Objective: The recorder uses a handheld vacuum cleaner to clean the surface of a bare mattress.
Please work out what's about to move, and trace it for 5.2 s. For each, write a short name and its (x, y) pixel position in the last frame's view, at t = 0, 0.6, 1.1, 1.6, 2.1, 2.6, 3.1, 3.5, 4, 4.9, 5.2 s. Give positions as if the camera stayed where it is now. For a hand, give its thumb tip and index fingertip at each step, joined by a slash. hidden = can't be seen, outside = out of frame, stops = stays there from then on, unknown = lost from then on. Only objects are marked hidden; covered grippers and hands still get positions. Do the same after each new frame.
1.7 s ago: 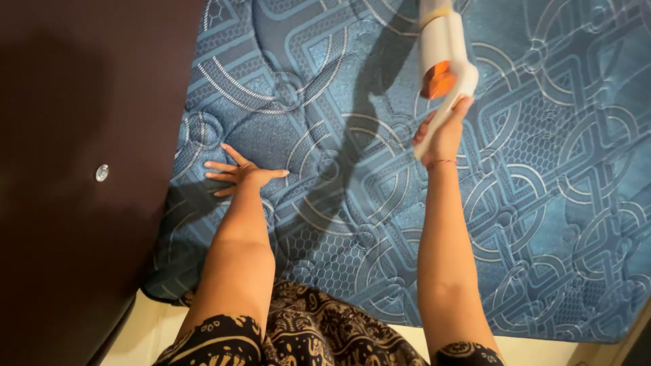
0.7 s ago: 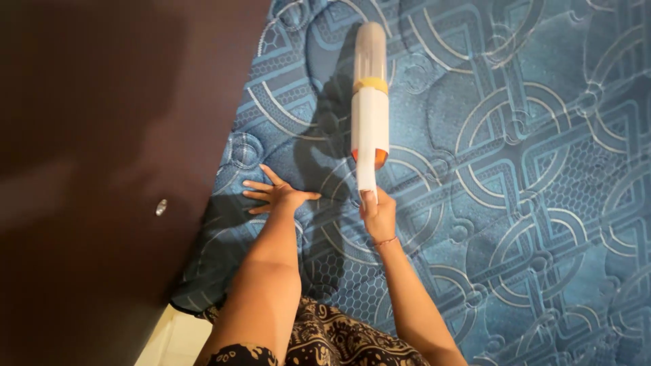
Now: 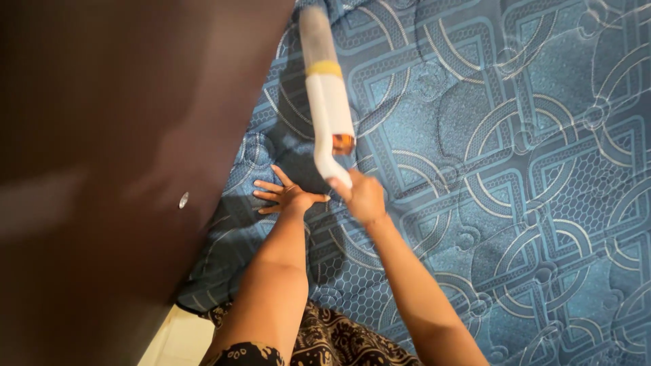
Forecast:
white and orange handheld vacuum cleaner: (329, 98) (372, 105) (366, 183) (418, 233) (363, 288) (296, 321) (336, 354) outside outside outside outside
left hand: (329, 197)/(267, 165) (327, 198)/(267, 164) (330, 200)/(270, 164) (298, 218)/(261, 182) (257, 264)/(237, 236) (233, 294)/(215, 268) (223, 362)/(203, 340) outside outside outside outside
right hand: (330, 177)/(346, 179) (364, 182)/(377, 186) (348, 260)/(356, 256) (383, 288)/(385, 294) (333, 350)/(347, 347) outside outside outside outside outside outside

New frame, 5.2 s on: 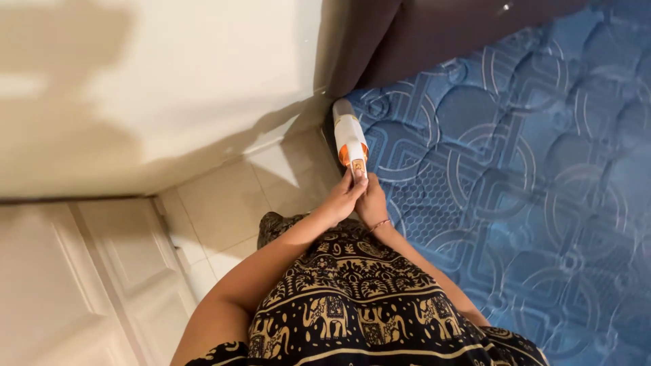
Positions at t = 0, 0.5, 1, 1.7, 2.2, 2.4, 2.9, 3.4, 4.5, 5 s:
white and orange handheld vacuum cleaner: (349, 134) (339, 135) (317, 143) (294, 129) (296, 121) (294, 124) (291, 135) (298, 165) (313, 203) (308, 192)
left hand: (365, 178)/(355, 160) (343, 165)/(317, 155) (311, 187)/(277, 166) (289, 164)/(263, 141) (291, 154)/(269, 127) (289, 152)/(266, 132) (285, 167)/(263, 145) (293, 198)/(269, 180) (310, 242)/(283, 225) (308, 234)/(280, 217)
right hand: (358, 175)/(360, 177) (348, 186)/(337, 167) (358, 157)/(357, 152) (368, 189)/(381, 161) (369, 191)/(380, 164) (370, 193)/(382, 165) (368, 191)/(381, 163) (372, 192)/(382, 162) (383, 191)/(382, 160) (387, 207)/(386, 178)

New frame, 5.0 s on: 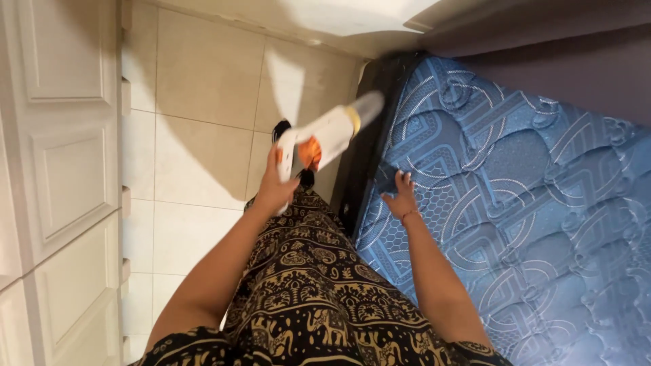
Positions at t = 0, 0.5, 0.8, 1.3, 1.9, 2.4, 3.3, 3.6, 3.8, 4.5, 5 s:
white and orange handheld vacuum cleaner: (327, 137) (339, 114) (334, 138) (335, 137) (330, 141) (321, 166) (315, 168) (306, 203) (315, 175) (314, 184) (309, 200)
left hand: (297, 181)/(277, 142) (313, 159)/(292, 118) (306, 188)/(284, 148) (314, 181)/(293, 143) (310, 179)/(291, 145) (299, 202)/(284, 169) (293, 203)/(275, 169) (284, 237)/(270, 204) (295, 212)/(275, 181) (288, 223)/(269, 187) (285, 236)/(269, 200)
right hand: (381, 196)/(400, 169) (381, 198)/(398, 172) (381, 197)/(396, 171) (381, 197)/(396, 171) (381, 198)/(397, 171) (381, 198)/(396, 172) (371, 225)/(398, 200) (362, 248)/(392, 220) stops

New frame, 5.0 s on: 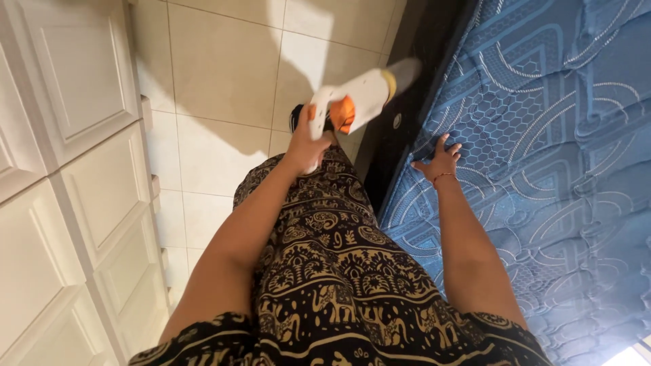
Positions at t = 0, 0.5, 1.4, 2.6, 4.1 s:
white and orange handheld vacuum cleaner: (358, 100) (353, 103) (350, 126) (362, 102) (344, 173)
left hand: (328, 143)/(309, 99) (326, 142)/(309, 101) (318, 176)/(292, 139) (328, 156)/(305, 111) (325, 212)/(304, 179)
right hand: (410, 166)/(448, 131) (409, 167)/(448, 134) (410, 165)/(450, 131) (407, 168)/(447, 136) (391, 204)/(420, 172)

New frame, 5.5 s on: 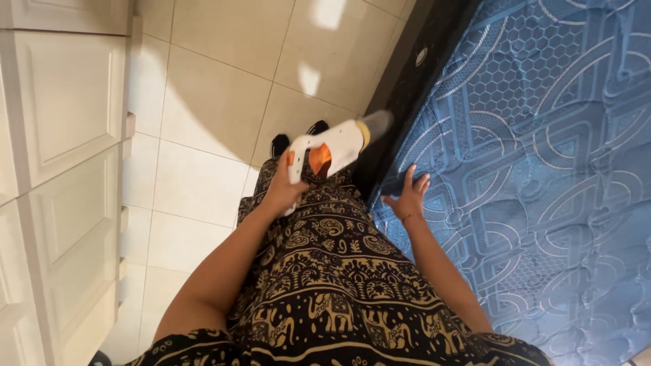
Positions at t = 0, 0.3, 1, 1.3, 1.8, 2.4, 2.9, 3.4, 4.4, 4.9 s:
white and orange handheld vacuum cleaner: (335, 147) (348, 111) (338, 132) (324, 162) (345, 121) (340, 129) (309, 200) (311, 207) (320, 199) (325, 180)
left hand: (306, 187)/(290, 146) (325, 149)/(308, 111) (312, 171)/(299, 135) (298, 193)/(286, 156) (314, 159)/(298, 117) (309, 169)/(293, 129) (277, 233)/(264, 196) (279, 247)/(263, 208) (292, 237)/(274, 200) (301, 216)/(283, 180)
right hand: (380, 199)/(415, 165) (378, 200)/(410, 165) (378, 197)/(411, 162) (377, 198)/(410, 162) (377, 198)/(410, 162) (379, 199)/(413, 163) (375, 201)/(409, 171) (362, 228)/(392, 202) stops

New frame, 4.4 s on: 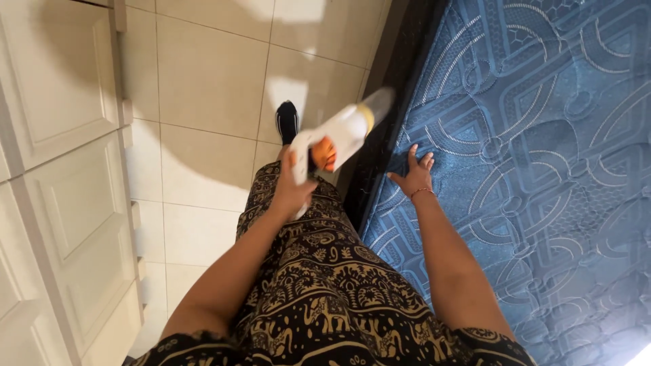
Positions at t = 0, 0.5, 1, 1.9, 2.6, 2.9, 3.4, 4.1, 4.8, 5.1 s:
white and orange handheld vacuum cleaner: (340, 137) (343, 115) (331, 138) (330, 143) (318, 183) (324, 167) (310, 202) (304, 225) (338, 151) (329, 170)
left hand: (314, 184)/(288, 146) (320, 161)/(295, 125) (311, 180)/(288, 146) (312, 181)/(289, 147) (295, 218)/(277, 185) (305, 203)/(283, 171) (286, 240)/(267, 206) (279, 269)/(257, 231) (309, 197)/(285, 159) (300, 213)/(277, 180)
right hand: (387, 176)/(416, 143) (388, 175)/(418, 142) (388, 174)/(419, 141) (389, 174)/(420, 141) (363, 235)/(399, 207) (364, 233)/(399, 203) stops

